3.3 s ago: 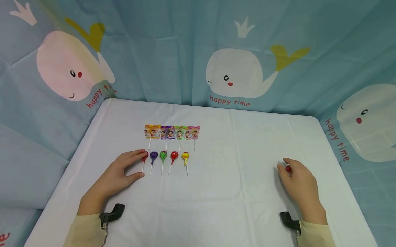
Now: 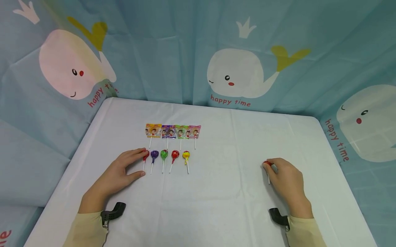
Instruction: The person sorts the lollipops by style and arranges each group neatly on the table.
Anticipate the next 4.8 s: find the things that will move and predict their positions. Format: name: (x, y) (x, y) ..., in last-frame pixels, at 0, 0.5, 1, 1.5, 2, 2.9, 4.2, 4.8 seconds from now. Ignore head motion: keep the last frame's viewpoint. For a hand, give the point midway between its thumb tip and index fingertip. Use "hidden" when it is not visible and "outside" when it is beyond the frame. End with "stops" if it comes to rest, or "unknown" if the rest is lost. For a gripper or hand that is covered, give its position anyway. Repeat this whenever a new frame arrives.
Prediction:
red round lollipop: (268, 167) (261, 165) (254, 163) (247, 161) (237, 159) (225, 158) (205, 157) (200, 158)
right hand: (263, 166) (257, 164) (250, 162) (242, 159) (231, 158) (220, 157) (199, 157) (194, 157)

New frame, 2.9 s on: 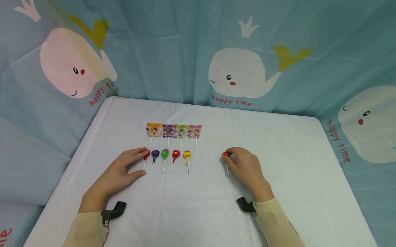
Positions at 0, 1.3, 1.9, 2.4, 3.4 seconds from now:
red round lollipop: (226, 158) (206, 157) (201, 157) stops
right hand: (220, 157) (200, 157) (195, 157) stops

